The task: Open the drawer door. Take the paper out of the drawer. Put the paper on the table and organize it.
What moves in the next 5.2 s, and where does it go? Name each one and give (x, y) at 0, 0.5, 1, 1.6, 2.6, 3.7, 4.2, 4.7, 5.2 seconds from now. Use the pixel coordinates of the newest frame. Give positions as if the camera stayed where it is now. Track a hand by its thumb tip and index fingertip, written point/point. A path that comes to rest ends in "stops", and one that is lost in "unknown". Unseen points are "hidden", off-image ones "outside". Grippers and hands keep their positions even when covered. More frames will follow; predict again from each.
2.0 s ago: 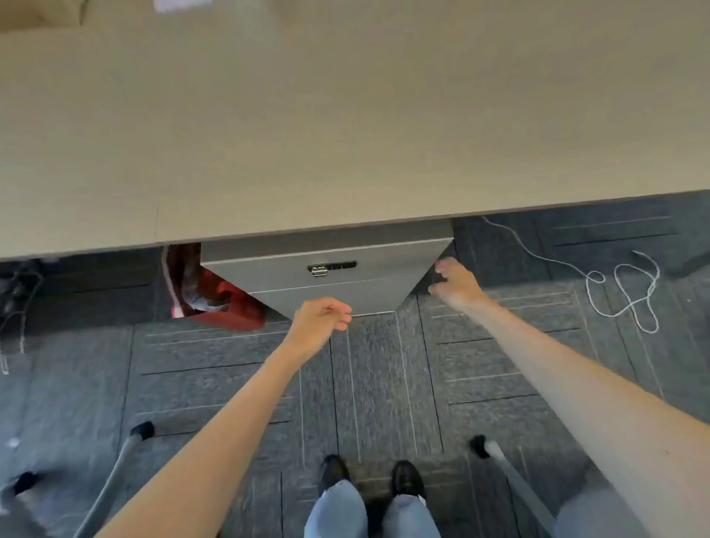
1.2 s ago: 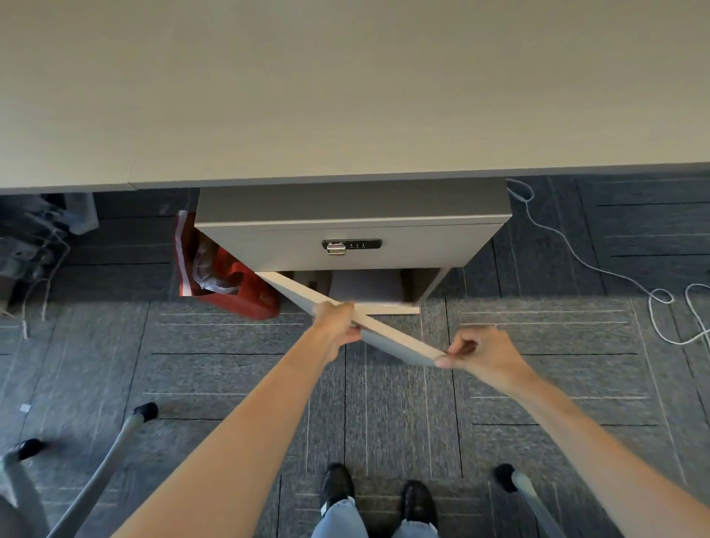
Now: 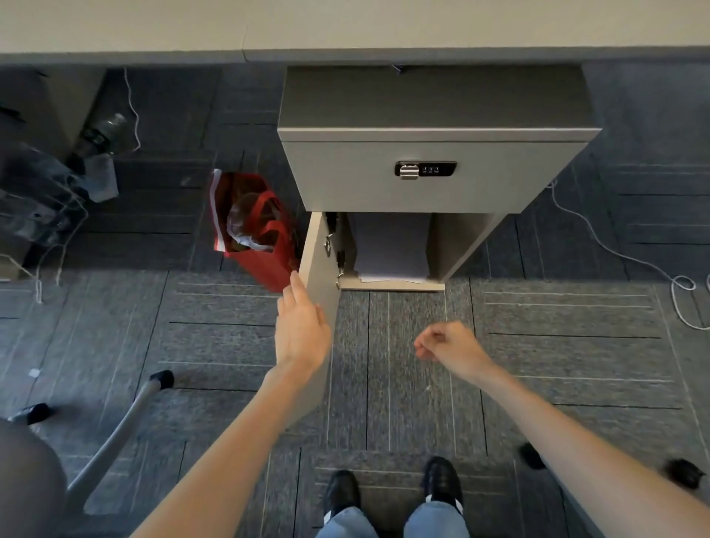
grey cabinet door: (316, 314) (262, 254) (262, 254) (262, 254) (262, 254) (262, 254) (262, 254) (262, 254) hidden
stack of white paper: (392, 246) (392, 246) (392, 246) (393, 256) (415, 275) hidden hidden hidden hidden
left hand: (314, 305)/(290, 270) (366, 286)/(373, 265) (368, 259)/(359, 249) (377, 254)/(359, 247) (371, 293)/(368, 281) (502, 273)/(464, 211) unknown
right hand: (423, 341)/(415, 349) (418, 307)/(410, 311) (416, 262)/(422, 250) (412, 249)/(420, 247) (446, 294)/(444, 279) outside unknown

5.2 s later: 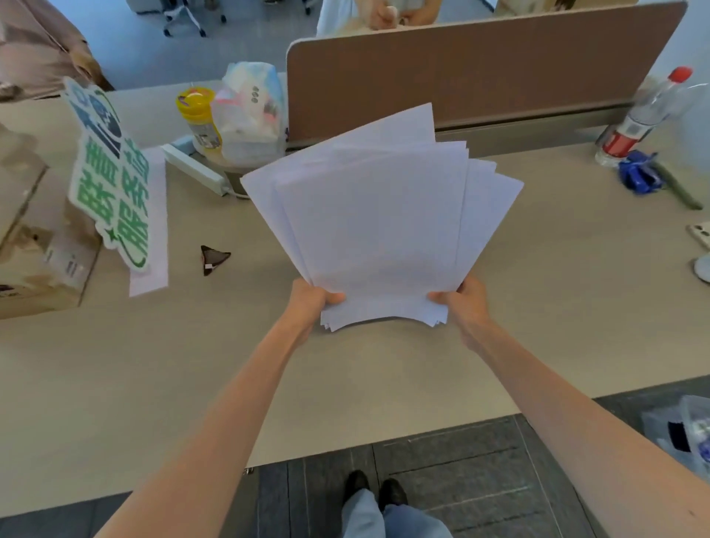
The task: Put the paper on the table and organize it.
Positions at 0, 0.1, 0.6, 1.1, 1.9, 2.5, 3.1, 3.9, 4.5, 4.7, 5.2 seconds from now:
stack of white paper: (382, 227) (384, 228) (385, 243) (392, 243) (398, 244) (404, 241) (401, 249) (400, 250) (401, 260) (401, 264) (357, 243)
left hand: (343, 301)/(339, 285) (344, 296)/(343, 279) (347, 277)/(340, 250) (351, 265)/(349, 231) (367, 249)/(360, 228) (347, 222)/(349, 171) (365, 239)/(364, 203) (366, 263)/(363, 242) (365, 280)/(361, 258) (368, 288)/(362, 261) (330, 238)/(333, 233)
right hand: (430, 297)/(432, 275) (431, 294)/(431, 274) (432, 286)/(430, 268) (439, 258)/(438, 237) (430, 251)/(431, 222) (453, 223)/(470, 191) (446, 226)/(466, 181) (430, 250)/(433, 224) (463, 200)/(455, 202) (443, 269)/(430, 231) (383, 216)/(378, 202)

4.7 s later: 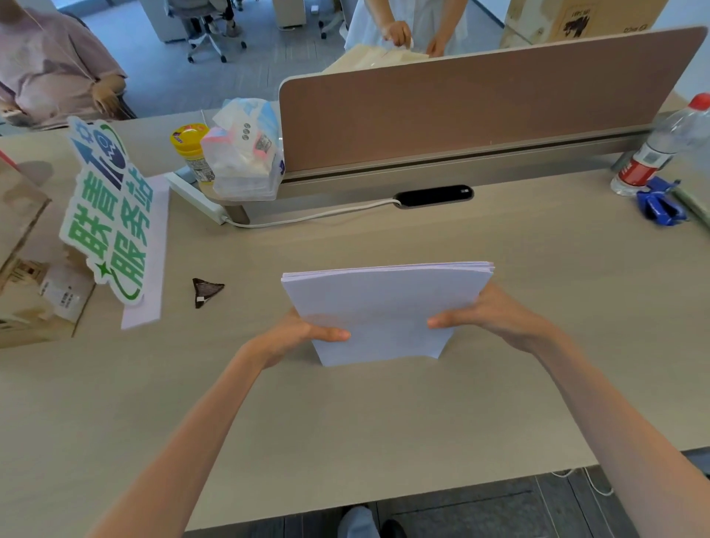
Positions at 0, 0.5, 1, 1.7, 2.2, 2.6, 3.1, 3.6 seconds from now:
stack of white paper: (386, 314) (344, 286) (337, 300) stops
left hand: (350, 340)/(348, 306) (316, 281)/(322, 273) (299, 273)/(304, 273) (289, 278)/(276, 282) (287, 303)/(278, 299) (286, 313)/(278, 306) (316, 283)/(312, 259) (315, 289)/(308, 266)
right hand: (428, 325)/(416, 282) (370, 260)/(366, 244) (367, 261)/(366, 263) (368, 267)/(375, 261) (383, 305)/(388, 300) (382, 319)/(386, 305) (354, 281)/(357, 260) (344, 287)/(344, 264)

